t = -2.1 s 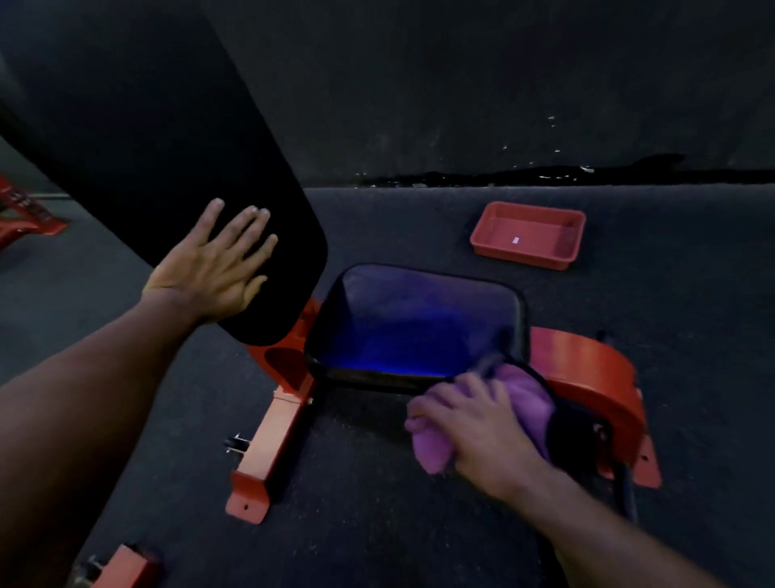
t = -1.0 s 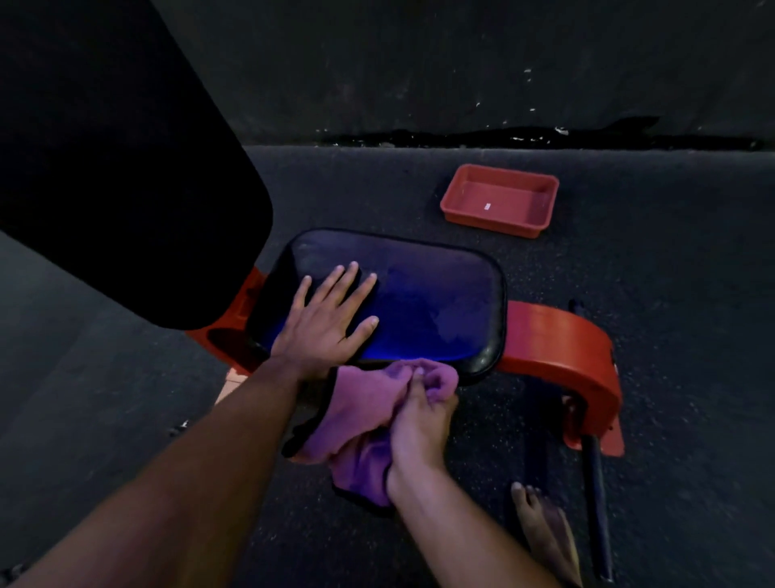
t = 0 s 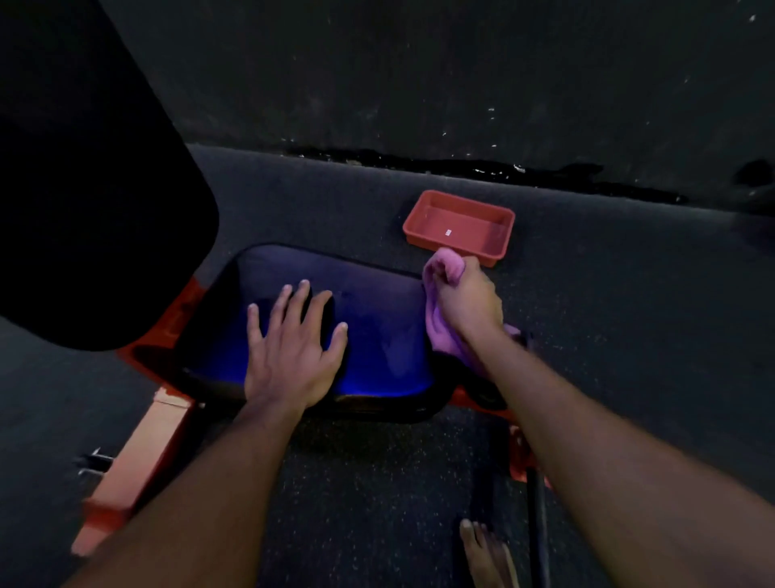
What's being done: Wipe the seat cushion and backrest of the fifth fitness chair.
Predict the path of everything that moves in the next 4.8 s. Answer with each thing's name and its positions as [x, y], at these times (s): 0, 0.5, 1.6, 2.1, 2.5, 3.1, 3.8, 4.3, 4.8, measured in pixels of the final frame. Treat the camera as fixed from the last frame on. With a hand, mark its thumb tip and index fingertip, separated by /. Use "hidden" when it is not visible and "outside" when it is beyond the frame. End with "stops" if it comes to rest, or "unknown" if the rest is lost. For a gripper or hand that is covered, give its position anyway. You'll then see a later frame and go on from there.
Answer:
purple towel with black trim: [446, 309] [446, 346] [423, 278] [330, 252] [312, 247] [429, 289] [411, 279] [283, 248] [224, 288]
left hand: [339, 322]/[323, 288] [340, 322]/[323, 283] [321, 326]/[324, 279] [325, 323]/[327, 279] [325, 330]/[328, 282] [325, 332]/[325, 286] [36, 309]/[109, 211] [66, 252]/[110, 190] [71, 250]/[101, 182]
right hand: [436, 281]/[449, 272] [446, 310]/[452, 291] [369, 259]/[369, 266] [280, 241]/[280, 244] [291, 246]/[289, 243] [384, 289]/[389, 263] [359, 288]/[355, 254] [213, 270]/[221, 250] [181, 359]/[168, 339]

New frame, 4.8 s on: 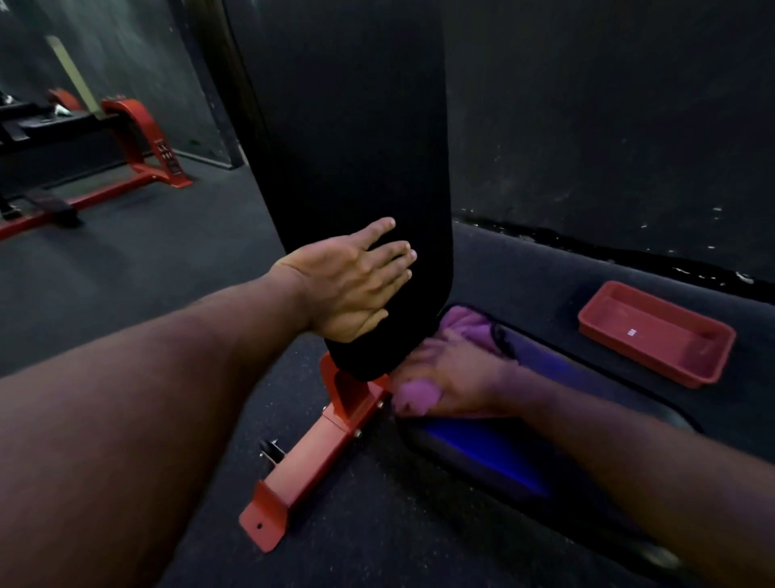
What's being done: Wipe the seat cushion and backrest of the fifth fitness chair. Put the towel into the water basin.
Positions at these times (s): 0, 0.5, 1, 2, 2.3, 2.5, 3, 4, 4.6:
purple towel with black trim: [458, 354] [480, 343] [509, 332] [661, 442] [774, 531] outside hidden hidden hidden
left hand: [390, 307]/[414, 257] [393, 307]/[417, 258] [392, 309]/[413, 261] [432, 346]/[438, 305] [591, 400]/[588, 346] [773, 356]/[727, 298] unknown
right hand: [414, 408]/[399, 384] [418, 396]/[407, 368] [440, 336]/[451, 315] [577, 469]/[559, 415] [666, 514]/[624, 455] outside unknown

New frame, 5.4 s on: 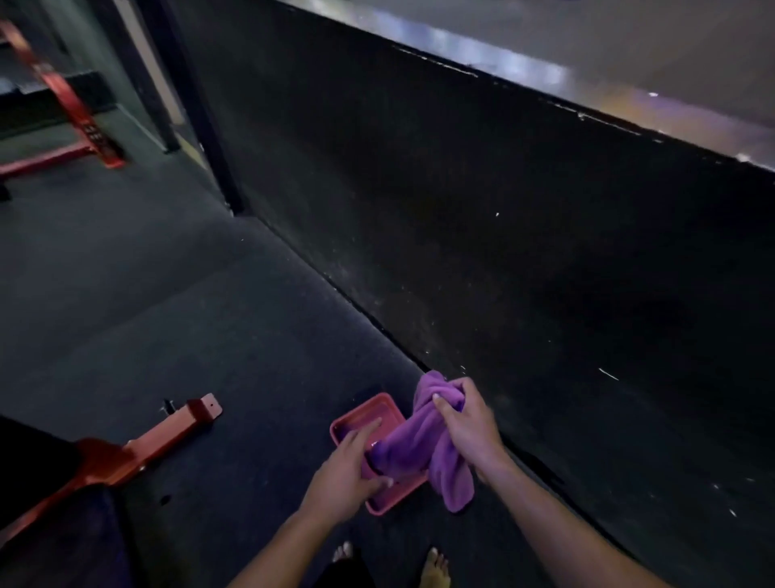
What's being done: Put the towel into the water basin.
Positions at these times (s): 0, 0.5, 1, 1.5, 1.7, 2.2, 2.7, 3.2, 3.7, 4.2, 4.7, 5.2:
purple towel with black trim: [427, 443] [384, 379] [381, 385] [393, 379] [394, 384] [385, 382] [389, 373] [372, 353] [372, 418] [383, 418] [386, 419] [372, 445]
left hand: [393, 483]/[379, 419] [397, 356]/[377, 348] [368, 371]/[365, 360] [351, 361]/[353, 348] [357, 360]/[357, 349] [350, 338]/[348, 330] [345, 342]/[343, 325] [346, 283]/[345, 292] [348, 401]/[354, 401] [337, 390]/[340, 404] [344, 376]/[341, 391] [343, 433]/[343, 385]
right hand: [438, 394]/[443, 396] [402, 370]/[399, 342] [433, 361]/[423, 355] [435, 357]/[434, 353] [439, 354]/[441, 349] [449, 369]/[457, 364] [460, 350]/[456, 328] [400, 349]/[407, 345] [388, 419]/[410, 380] [431, 405]/[435, 384] [448, 397]/[439, 383] [423, 430]/[423, 427]

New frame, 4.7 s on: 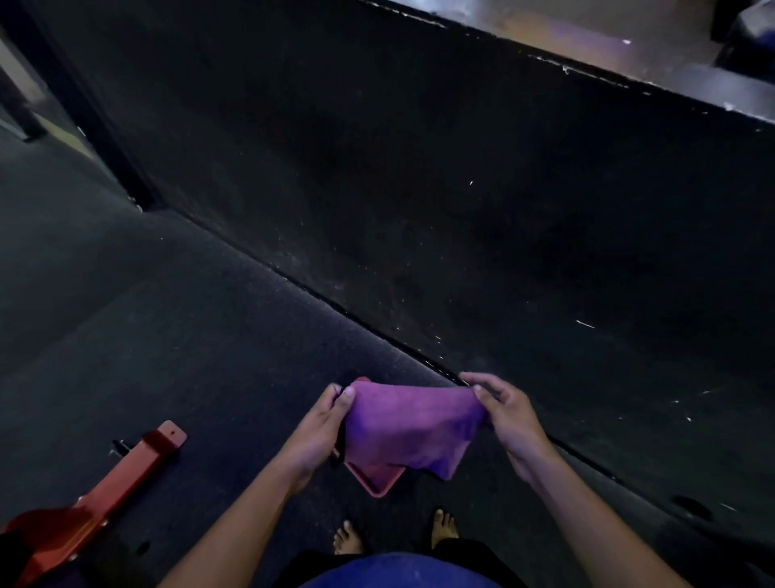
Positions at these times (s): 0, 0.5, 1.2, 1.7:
purple towel with black trim: [412, 427] [398, 455] [382, 434] [356, 413]
left hand: [358, 393]/[354, 408] [365, 452]/[352, 399] [363, 459]/[357, 446] [358, 448]/[351, 441]
right hand: [468, 389]/[457, 376] [445, 425]/[442, 421] [403, 410]/[401, 413] [387, 408]/[381, 407]

